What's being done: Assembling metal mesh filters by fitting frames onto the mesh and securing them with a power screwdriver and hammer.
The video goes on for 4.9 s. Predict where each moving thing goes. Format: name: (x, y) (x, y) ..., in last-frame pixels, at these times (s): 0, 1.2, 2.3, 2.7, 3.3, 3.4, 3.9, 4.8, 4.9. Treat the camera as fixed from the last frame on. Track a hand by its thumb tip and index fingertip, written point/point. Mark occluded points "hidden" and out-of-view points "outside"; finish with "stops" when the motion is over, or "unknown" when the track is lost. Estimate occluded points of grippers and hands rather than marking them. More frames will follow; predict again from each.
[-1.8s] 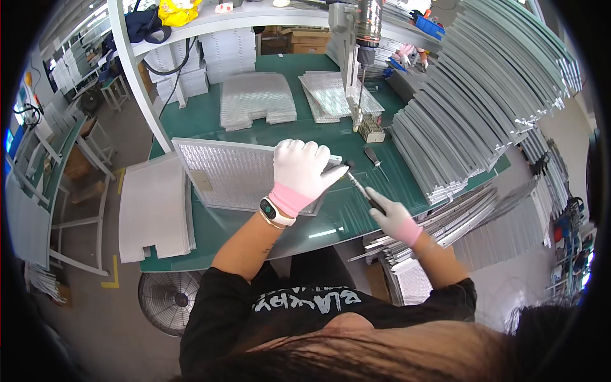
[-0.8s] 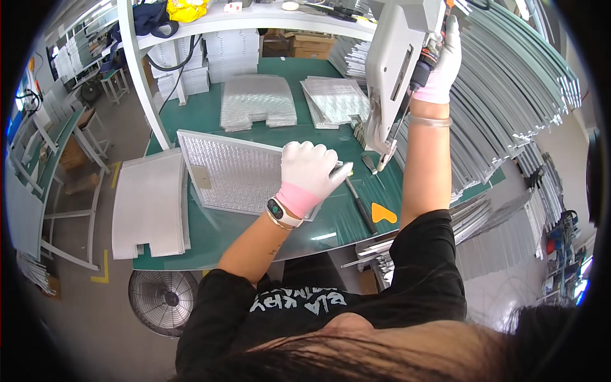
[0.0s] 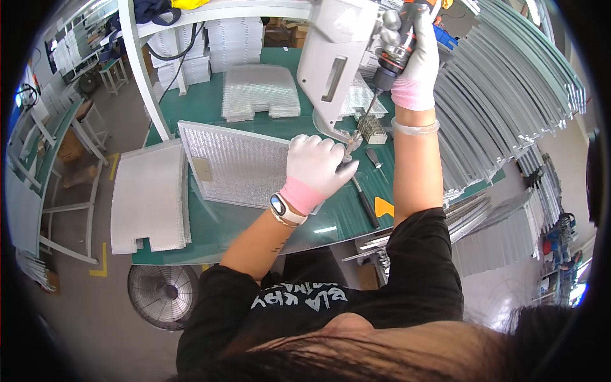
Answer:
framed metal mesh filter: (250, 169) (249, 165) (250, 181) (259, 238) (290, 255) (290, 255) (290, 255) (308, 271) (308, 270)
orange power screwdriver with screw feeder: (396, 53) (348, 42) (377, 66) (368, 82) (349, 120) (360, 115) (363, 106) (343, 134) (343, 133)
left hand: (348, 165)/(335, 158) (341, 166)/(338, 159) (325, 204)/(316, 200) (248, 312)/(242, 308) (279, 170)/(292, 148) (285, 173)/(296, 151) (281, 194)/(282, 180) (299, 257)/(288, 253) (298, 256)/(288, 252)
right hand: (424, 11)/outside (384, 39)/(342, 26) (442, 47)/(424, 33) (420, 52)/(382, 31) (386, 116)/(365, 99) (393, 110)/(371, 98) (408, 93)/(381, 88) (376, 129)/(348, 107) (375, 129)/(348, 107)

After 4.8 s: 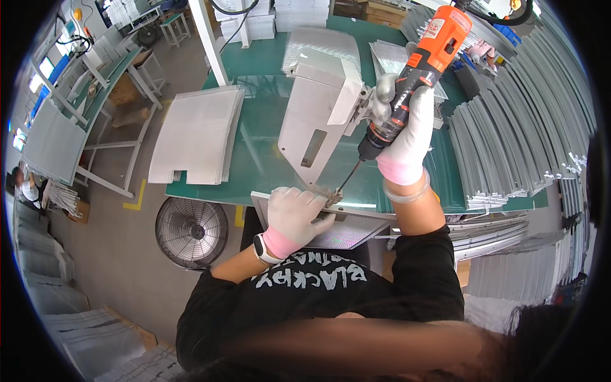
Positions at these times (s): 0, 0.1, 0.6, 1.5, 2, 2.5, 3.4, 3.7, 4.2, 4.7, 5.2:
framed metal mesh filter: (334, 229) (335, 229) (337, 228) (313, 201) (316, 172) (447, 255) (423, 293) (423, 290) (446, 267) stops
orange power screwdriver with screw feeder: (401, 107) (402, 107) (382, 125) (462, 22) (469, 45) (452, 24) outside stops
fine notched mesh sheet: (194, 136) (194, 136) (194, 136) (194, 136) (194, 136) (194, 136) (195, 128) (190, 133) (297, 132) (312, 148) (311, 150)
notched expanded metal mesh sheet: (323, 44) (323, 44) (323, 44) (323, 44) (323, 44) (323, 44) (323, 44) (323, 44) (323, 44) (321, 49) (328, 24)
left hand: (330, 215)/(320, 208) (330, 214)/(320, 207) (336, 216)/(331, 204) (314, 162)/(298, 157) (332, 115)/(313, 111) (242, 153)/(226, 128) (208, 162)/(185, 149) (201, 161)/(181, 147) (306, 196)/(295, 173) (296, 60)/(277, 50) (279, 31)/(277, 24)
right hand: (427, 89)/(403, 66) (426, 88)/(404, 66) (399, 131)/(370, 88) (450, 21)/outside (451, 86)/(466, 48) (476, 291)/(482, 285) (419, 326)/(422, 328) (413, 322)/(422, 319) (424, 226)/(434, 215) (346, 176)/(344, 158) (351, 169)/(346, 153)

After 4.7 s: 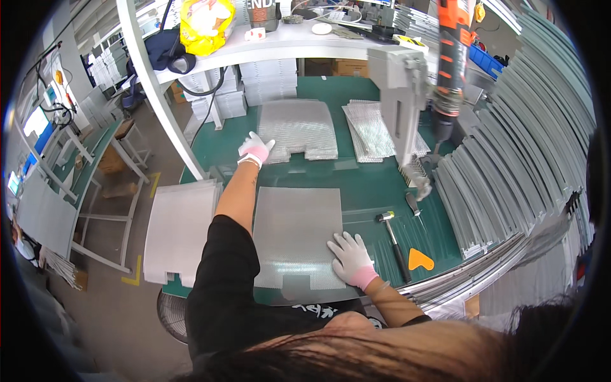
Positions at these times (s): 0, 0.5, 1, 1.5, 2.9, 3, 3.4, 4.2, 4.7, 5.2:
notched expanded metal mesh sheet: (296, 128) (299, 103) (307, 221) (305, 235) (306, 230) (306, 230) (306, 230) hidden hidden hidden
shiny expanded metal mesh sheet: (378, 128) (378, 128) (378, 128) (378, 128) (390, 129) (388, 124) (308, 185) (308, 234) (308, 232) (306, 252)
left hand: (273, 140)/(253, 131) (251, 117)/(247, 107) (267, 260)/(251, 239) (277, 259)/(257, 239) (289, 266)/(276, 240) (292, 264)/(279, 238) (307, 255)/(304, 233) (284, 257)/(268, 233) (285, 258)/(269, 234) (288, 289)/(285, 269)
right hand: (336, 260)/(333, 242) (340, 251)/(334, 235) (350, 247)/(369, 216) (343, 246)/(356, 221) (383, 150)/(403, 139) (398, 136)/(419, 131) (334, 248)/(368, 209) (344, 251)/(358, 220) (344, 250)/(350, 228) (422, 189)/(422, 185)

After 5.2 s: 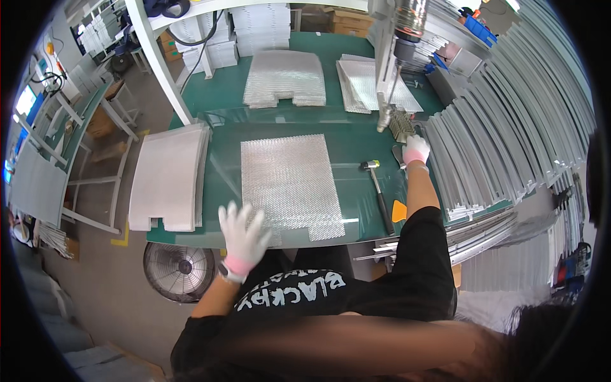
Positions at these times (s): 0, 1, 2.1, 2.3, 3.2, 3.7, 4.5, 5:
shiny expanded metal mesh sheet: (290, 187) (290, 187) (290, 187) (290, 187) (290, 187) (285, 200) (299, 220) (300, 222)
olive-grey filter latch: (409, 139) (293, 270) (294, 257) (297, 255) (295, 255) (302, 253) (326, 265) (325, 269)
left hand: (270, 233)/(266, 210) (296, 274)/(293, 277) (280, 253)/(286, 256) (286, 255)/(291, 259) (291, 254)/(299, 252) (307, 243)/(315, 227) (326, 253)/(332, 228) (324, 255)/(331, 231)
right hand: (410, 145)/(410, 142) (305, 265)/(302, 262) (306, 257)/(300, 253) (307, 253)/(304, 254) (320, 246)/(315, 249) (314, 247)/(303, 251) (333, 253)/(331, 249) (331, 251)/(325, 250)

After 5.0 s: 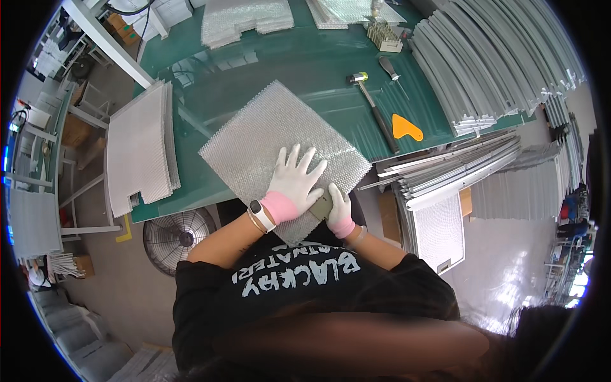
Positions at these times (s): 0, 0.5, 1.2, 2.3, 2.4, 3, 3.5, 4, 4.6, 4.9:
shiny expanded metal mesh sheet: (284, 156) (270, 117) (270, 117) (270, 117) (270, 117) (267, 134) (249, 88) (251, 97) (253, 102) (261, 77)
olive-grey filter latch: (323, 205) (290, 158) (290, 158) (290, 158) (290, 158) (260, 188) (253, 130) (259, 141) (267, 144) (280, 147)
bendable aluminium frame strip: hidden (442, 167) (435, 155) (410, 226) (367, 248) (338, 159) (323, 152) (332, 156) (343, 164) (357, 172)
left hand: (320, 189)/(322, 160) (312, 192)/(325, 173) (364, 197)/(370, 188) (183, 218)/(208, 223) (204, 215)/(226, 221) (304, 182)/(320, 177) (294, 107)/(309, 102) (304, 120)/(317, 117) (204, 161)/(207, 147) (218, 165)/(205, 147)
right hand: (328, 184)/(321, 184) (372, 191)/(369, 183) (347, 181)/(340, 175) (513, 153)/(504, 151) (494, 124)/(482, 132) (334, 160)/(336, 140) (323, 154)/(320, 130) (317, 124)/(311, 110) (316, 119)/(312, 116) (340, 125)/(335, 122)

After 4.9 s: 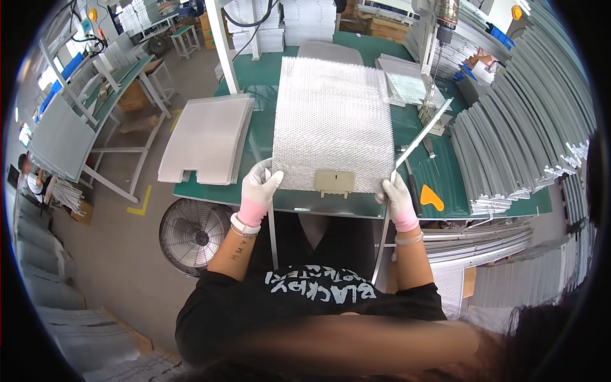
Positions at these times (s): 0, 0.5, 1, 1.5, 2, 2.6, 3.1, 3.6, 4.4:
shiny expanded metal mesh sheet: (333, 124) (320, 94) (342, 21) (326, 106) (321, 149) (317, 158) (312, 249) (306, 183) (300, 147)
olive-grey filter latch: (334, 181) (324, 183) (330, 109) (320, 168) (316, 189) (314, 190) (312, 190) (306, 183) (295, 169)
bendable aluminium frame strip: (388, 218) (395, 204) (388, 156) (396, 143) (399, 147) (391, 152) (378, 215) (406, 165) (385, 131)
left hand: (281, 177)/(274, 160) (246, 183)/(240, 164) (265, 103)/(263, 95) (268, 160)/(268, 137) (263, 152)/(263, 141) (245, 138)/(249, 130) (292, 228)/(307, 210) (203, 208)/(241, 195) (235, 138)/(231, 126)
right hand: (384, 179)/(381, 176) (394, 173)/(392, 152) (391, 112)/(401, 123) (381, 153)/(382, 136) (380, 150)/(380, 138) (403, 130)/(400, 128) (395, 272)/(392, 265) (387, 166)/(386, 168) (383, 116)/(382, 113)

